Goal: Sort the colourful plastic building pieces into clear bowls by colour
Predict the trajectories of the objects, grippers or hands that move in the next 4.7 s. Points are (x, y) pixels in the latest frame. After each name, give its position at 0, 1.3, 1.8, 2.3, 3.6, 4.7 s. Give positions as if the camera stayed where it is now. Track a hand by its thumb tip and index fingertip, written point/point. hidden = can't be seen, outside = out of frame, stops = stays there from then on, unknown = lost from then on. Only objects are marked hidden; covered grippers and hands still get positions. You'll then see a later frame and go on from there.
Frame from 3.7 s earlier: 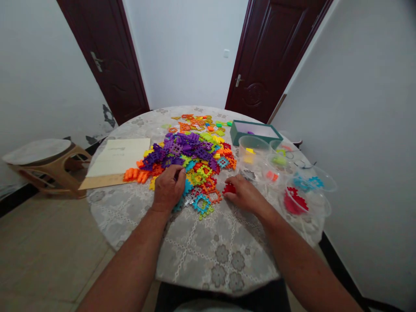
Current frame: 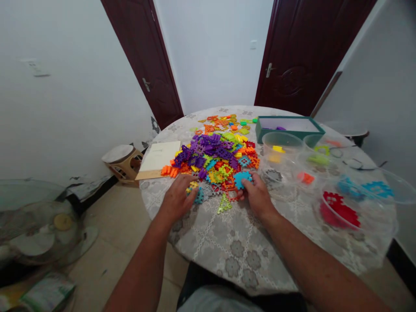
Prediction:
solid blue square piece: (242, 179) (238, 180) (237, 181) (239, 182) (271, 167) hidden
blue lattice piece: (199, 196) (194, 195) (193, 193) (200, 195) (264, 158) hidden
left hand: (196, 188)/(199, 180) (193, 195)/(194, 192) (192, 194)/(194, 190) (194, 200)/(201, 182) (208, 180)/(208, 172) (203, 185)/(201, 180)
right hand: (242, 179)/(242, 173) (237, 182)/(236, 174) (237, 183)/(236, 175) (238, 183)/(238, 176) (267, 176)/(268, 155) (300, 185)/(291, 178)

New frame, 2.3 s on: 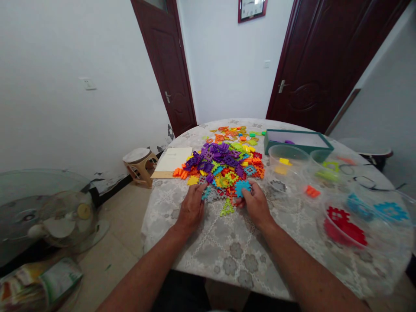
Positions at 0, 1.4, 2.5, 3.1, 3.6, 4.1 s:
solid blue square piece: (242, 188) (269, 175) hidden hidden hidden hidden
blue lattice piece: (206, 193) (259, 166) hidden hidden hidden hidden
yellow lattice piece: hidden hidden hidden (197, 191) (196, 193) (206, 196)
left hand: (200, 200)/(208, 184) (214, 183)/(215, 177) (209, 187)/(208, 183) (193, 203)/(197, 191) (194, 202)/(196, 193) (203, 203)/(205, 195)
right hand: (242, 189)/(242, 183) (268, 183)/(269, 164) (297, 193)/(289, 186) (222, 195)/(218, 194) (221, 199)/(215, 198) (221, 199)/(217, 198)

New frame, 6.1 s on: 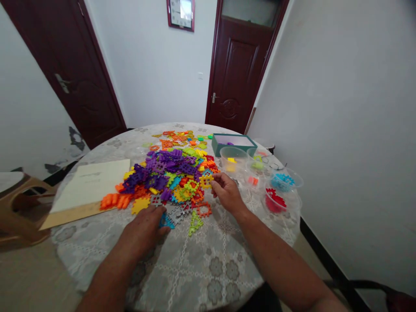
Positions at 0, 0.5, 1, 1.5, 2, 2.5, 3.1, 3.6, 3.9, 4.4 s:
yellow lattice piece: (207, 180) (239, 149) (229, 169) (229, 169) (229, 169) (229, 169) hidden hidden hidden hidden
grey lattice square piece: (176, 211) (176, 211) (176, 211) (179, 216) (175, 214) (184, 206) (208, 179) (227, 181) (237, 183) (237, 183)
blue triangle piece: (167, 222) (167, 222) (167, 222) (167, 222) (167, 222) (167, 222) (167, 222) (163, 219) (168, 216) (190, 208)
left hand: (164, 228)/(167, 215) (165, 231)/(168, 215) (160, 229)/(168, 219) (174, 227)/(171, 215) (170, 223)/(170, 208) (179, 218)/(178, 204) (164, 215)/(166, 200) (164, 229)/(160, 219) (167, 223)/(167, 216) (188, 212)/(184, 213)
right hand: (212, 183)/(211, 180) (241, 151)/(239, 147) (192, 213)/(186, 209) (190, 213)/(187, 211) (190, 218)/(183, 203) (190, 206)/(190, 208) (213, 185)/(212, 176) (229, 176)/(226, 171) (197, 202)/(191, 197) (197, 206)/(194, 205)

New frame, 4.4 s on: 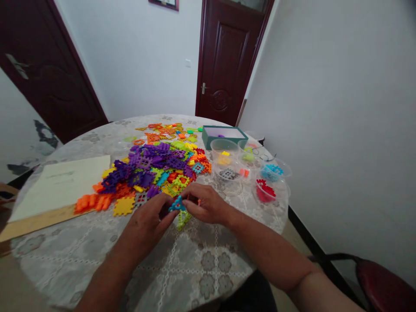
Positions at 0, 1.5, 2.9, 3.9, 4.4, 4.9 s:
orange open-frame piece: hidden (193, 213) (156, 210) (149, 202) (155, 195) (159, 195)
red toothed piece: hidden hidden (175, 209) (182, 209) (185, 209) (192, 195)
lime green triangle piece: (183, 219) (167, 212) hidden (162, 216) stops
left hand: (176, 210)/(172, 211) (157, 220)/(163, 211) (163, 208)/(166, 199) (151, 196)/(149, 187) (157, 195)/(153, 187) (162, 196)/(157, 187)
right hand: (185, 202)/(181, 201) (195, 219)/(195, 210) (189, 205)/(189, 203) (184, 214)/(183, 213) (185, 215)/(179, 208) (195, 195)/(189, 191)

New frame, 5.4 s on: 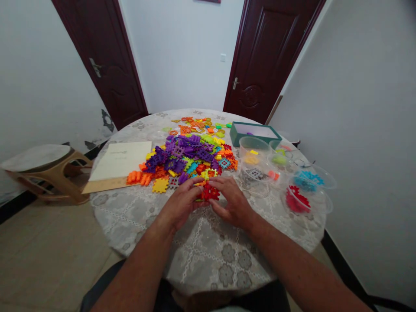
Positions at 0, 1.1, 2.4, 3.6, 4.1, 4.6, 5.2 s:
red toothed piece: (210, 192) (312, 186) hidden hidden hidden hidden hidden
lime green open-frame piece: (210, 190) (210, 190) (195, 190) (179, 182) (201, 188) (268, 175) (301, 156)
left hand: (206, 188)/(206, 180) (186, 181)/(184, 175) (195, 192)/(198, 189) (180, 181)/(177, 174) (200, 191)/(202, 182) (200, 184)/(197, 179) (195, 185)/(192, 180)
right hand: (213, 201)/(207, 184) (310, 188)/(311, 177) (205, 196)/(202, 183) (208, 194)/(200, 185) (204, 196)/(201, 187) (272, 179)/(270, 171) (303, 159)/(302, 155)

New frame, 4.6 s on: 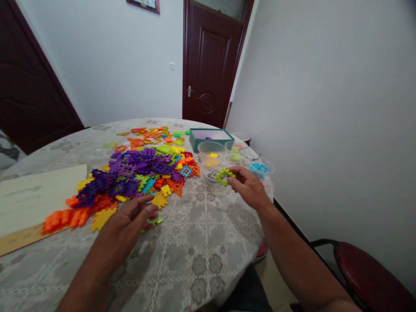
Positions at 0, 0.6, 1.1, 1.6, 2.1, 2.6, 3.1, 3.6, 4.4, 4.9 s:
lime green triangle piece: (155, 222) (155, 222) (155, 222) (155, 222) (147, 224) (138, 219) (138, 214) (148, 206) (141, 201) (153, 203)
lime green open-frame piece: (225, 177) (249, 154) (235, 155) hidden hidden hidden hidden hidden hidden hidden
solid yellow square piece: (159, 200) (159, 200) (159, 200) (159, 200) (170, 198) (176, 196) (165, 201) (160, 211) (192, 160) (207, 163)
left hand: (158, 205)/(156, 199) (152, 208)/(150, 201) (139, 226)/(139, 216) (142, 239)/(145, 224) (140, 234)/(143, 223) (134, 227)/(140, 218) (140, 217)/(144, 210) (154, 208)/(155, 202) (147, 201)/(146, 196) (153, 203)/(153, 200)
right hand: (228, 179)/(226, 173) (251, 156)/(250, 152) (243, 144)/(241, 142) (170, 205)/(161, 195) (167, 204)/(163, 199) (171, 203)/(172, 198) (169, 204)/(167, 196) (164, 214)/(160, 209) (198, 163)/(195, 161) (181, 179)/(177, 179)

